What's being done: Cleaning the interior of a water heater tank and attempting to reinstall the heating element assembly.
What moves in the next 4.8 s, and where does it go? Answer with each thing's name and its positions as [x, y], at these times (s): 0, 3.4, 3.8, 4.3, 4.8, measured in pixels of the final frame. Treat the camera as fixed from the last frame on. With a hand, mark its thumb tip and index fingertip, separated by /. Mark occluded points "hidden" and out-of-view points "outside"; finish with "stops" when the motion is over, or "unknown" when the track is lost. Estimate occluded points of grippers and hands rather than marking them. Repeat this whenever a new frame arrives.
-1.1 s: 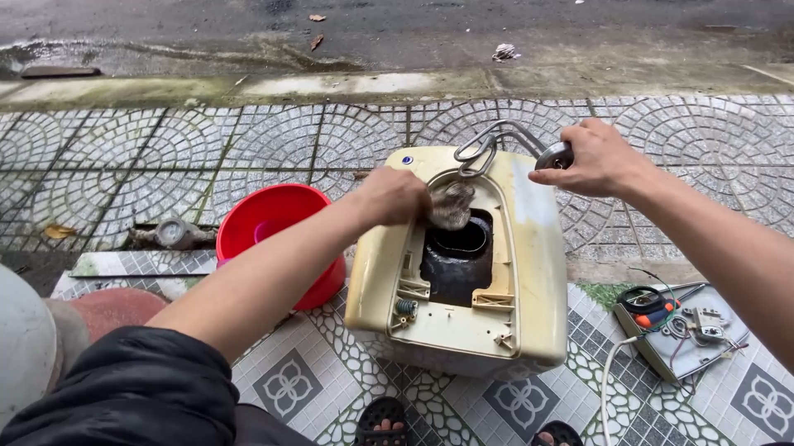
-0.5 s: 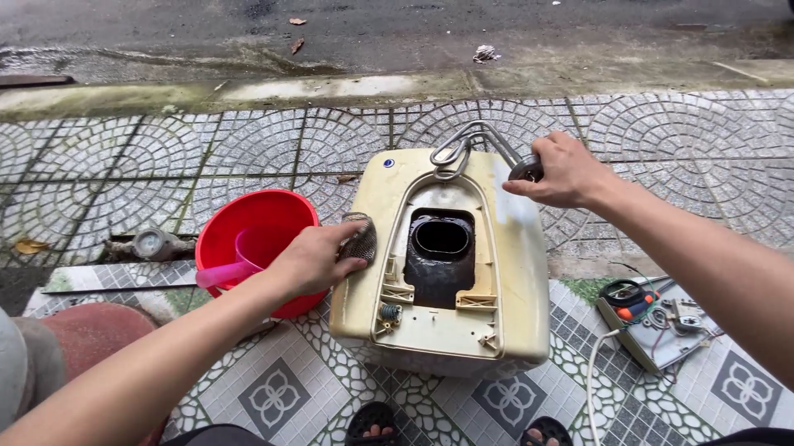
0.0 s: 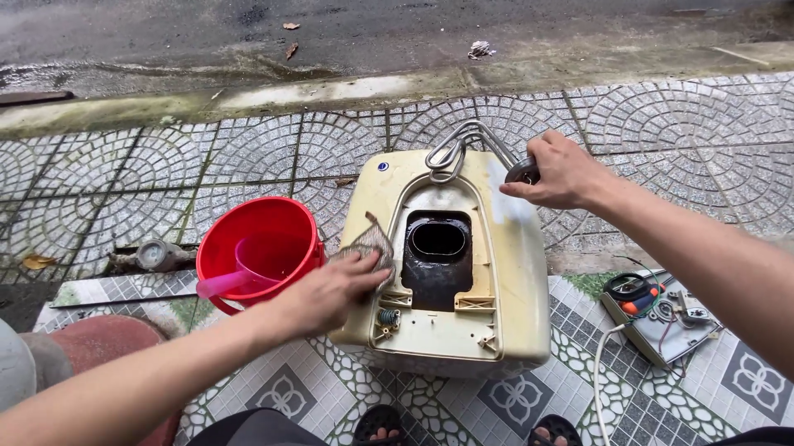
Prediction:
metal heating element: [484, 139] hidden [712, 243] [714, 254] [719, 262]
brown mesh scrubbing cloth: [370, 251] [260, 252] [172, 200] [343, 107] [388, 78]
pink plastic water scoop: [258, 266] [264, 243] [232, 204] [356, 138] [389, 109]
left hand: [336, 289]/[389, 268] [238, 253]/[233, 257] [149, 202]/[159, 189] [315, 83]/[311, 80] [363, 54]/[337, 53]

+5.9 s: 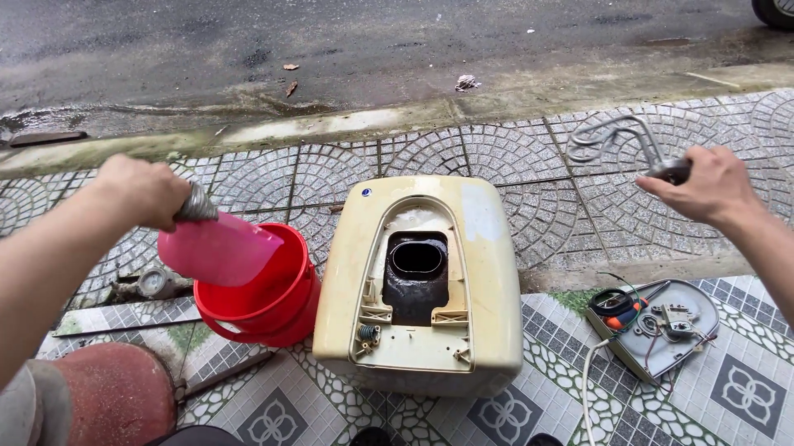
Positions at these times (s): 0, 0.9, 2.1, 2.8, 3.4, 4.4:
metal heating element: [633, 139] [501, 156] [450, 191] [432, 181] [425, 191] [417, 180]
brown mesh scrubbing cloth: [196, 204] [429, 199] [438, 171] [389, 215] [393, 208] [363, 282]
left hand: [178, 230]/[170, 210] [421, 228]/[431, 210] [434, 172]/[438, 172] [384, 205]/[377, 209] [400, 212]/[387, 202] [379, 280]/[382, 269]
right hand: [639, 181]/[679, 183] [522, 209]/[553, 198] [454, 233]/[481, 216] [449, 232]/[473, 217] [438, 239]/[466, 223] [436, 231]/[465, 218]

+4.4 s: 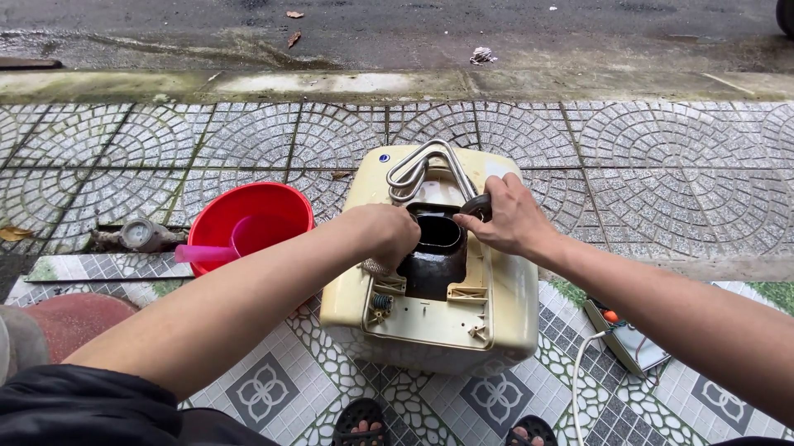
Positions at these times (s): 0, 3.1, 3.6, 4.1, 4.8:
metal heating element: [443, 161] [408, 173] [409, 170] [410, 168] [419, 166]
brown mesh scrubbing cloth: [376, 265] [420, 226] stops
right hand: [458, 218]/[489, 207] [446, 191]/[449, 202] unknown

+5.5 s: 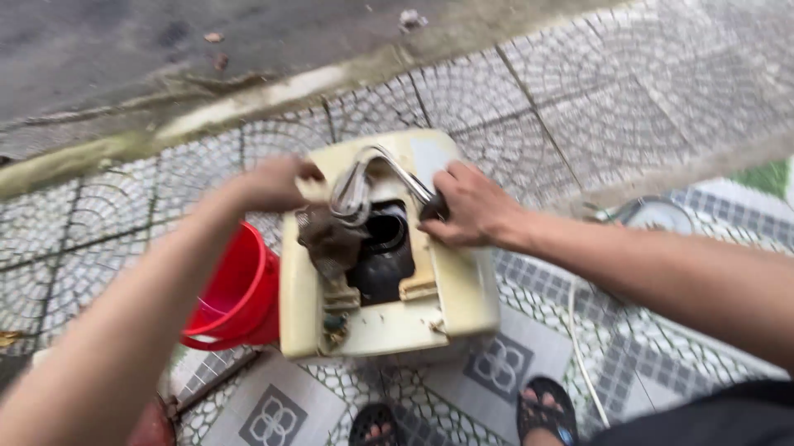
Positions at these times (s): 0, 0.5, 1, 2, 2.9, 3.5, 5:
metal heating element: [385, 167] [388, 128] [386, 130] [357, 127] [385, 138] [380, 135] [355, 159]
brown mesh scrubbing cloth: [330, 239] [329, 183] [318, 312] [393, 163] [350, 139] [362, 153] [311, 183]
left hand: [335, 200]/[328, 178] [323, 194]/[343, 185] [304, 318]/[326, 283] [395, 176]/[398, 143] [348, 151]/[343, 144] [342, 156]/[346, 153] [309, 185]/[309, 185]
right hand: [420, 226]/[443, 197] [415, 191]/[442, 173] [414, 193]/[444, 175] [395, 197]/[418, 167] [398, 194]/[418, 169] [398, 195]/[418, 169] [393, 211]/[414, 180]

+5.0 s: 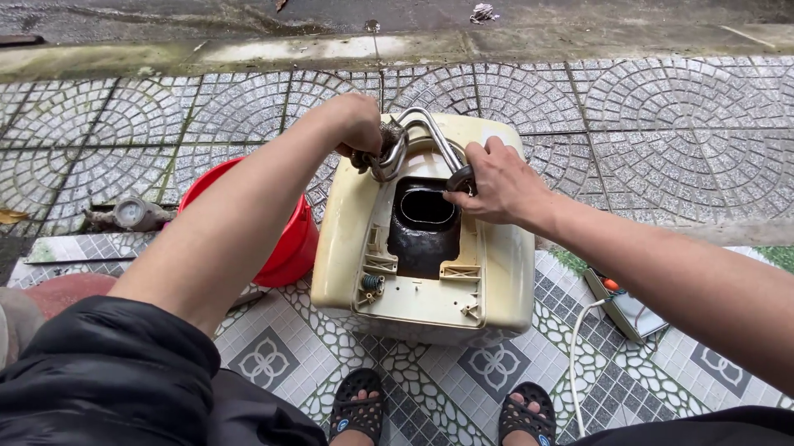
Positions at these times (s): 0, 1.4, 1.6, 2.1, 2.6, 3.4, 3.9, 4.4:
metal heating element: [426, 134] [438, 129] [444, 129] [455, 135] [445, 109] [478, 99] [438, 91] [453, 132]
brown mesh scrubbing cloth: [377, 146] [389, 178] [376, 143] [383, 105] [391, 65] [399, 102] [480, 139] [440, 132]
left hand: [368, 148]/[365, 148] [357, 171]/[367, 179] [349, 139]/[360, 143] [416, 143]/[412, 136] [392, 64]/[398, 47] [401, 109]/[399, 82] [476, 144]/[492, 126] [435, 162]/[436, 167]
right hand: [448, 195]/[475, 170] [458, 196]/[486, 170] [455, 197]/[485, 171] [455, 187]/[484, 172] [467, 136]/[487, 153] [508, 133]/[535, 113] [485, 160]/[505, 122] [497, 175]/[503, 140]

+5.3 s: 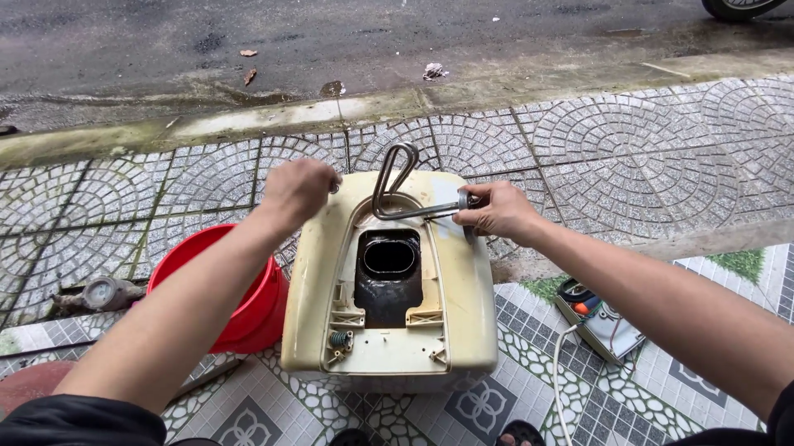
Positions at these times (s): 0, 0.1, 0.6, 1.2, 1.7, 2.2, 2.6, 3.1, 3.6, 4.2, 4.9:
metal heating element: [407, 198] [406, 198] [406, 198] [415, 195] [406, 199] [406, 196] [406, 198] [407, 201] [408, 198] [409, 197] [448, 164]
brown mesh scrubbing cloth: [335, 182] [331, 168] [401, 257] [386, 237] [414, 250] [413, 255] [413, 260] [390, 254] [377, 294] [389, 317] [396, 207]
left hand: [325, 189]/[329, 193] [329, 181]/[334, 180] [389, 261]/[395, 265] [375, 219]/[381, 224] [400, 242]/[416, 237] [377, 250]/[372, 259] [403, 265]/[397, 276] [370, 260]/[377, 252] [367, 287]/[363, 292] [378, 315]/[377, 319] [383, 205]/[389, 206]
right hand: [458, 221]/[462, 191] [456, 219]/[459, 191] [453, 215]/[458, 192] [454, 217]/[457, 194] [452, 214]/[457, 193] [448, 212]/[458, 193] [448, 211]/[458, 193] [449, 212]/[459, 194] [451, 213]/[461, 193] [455, 207]/[463, 190] [494, 175]/[498, 180]

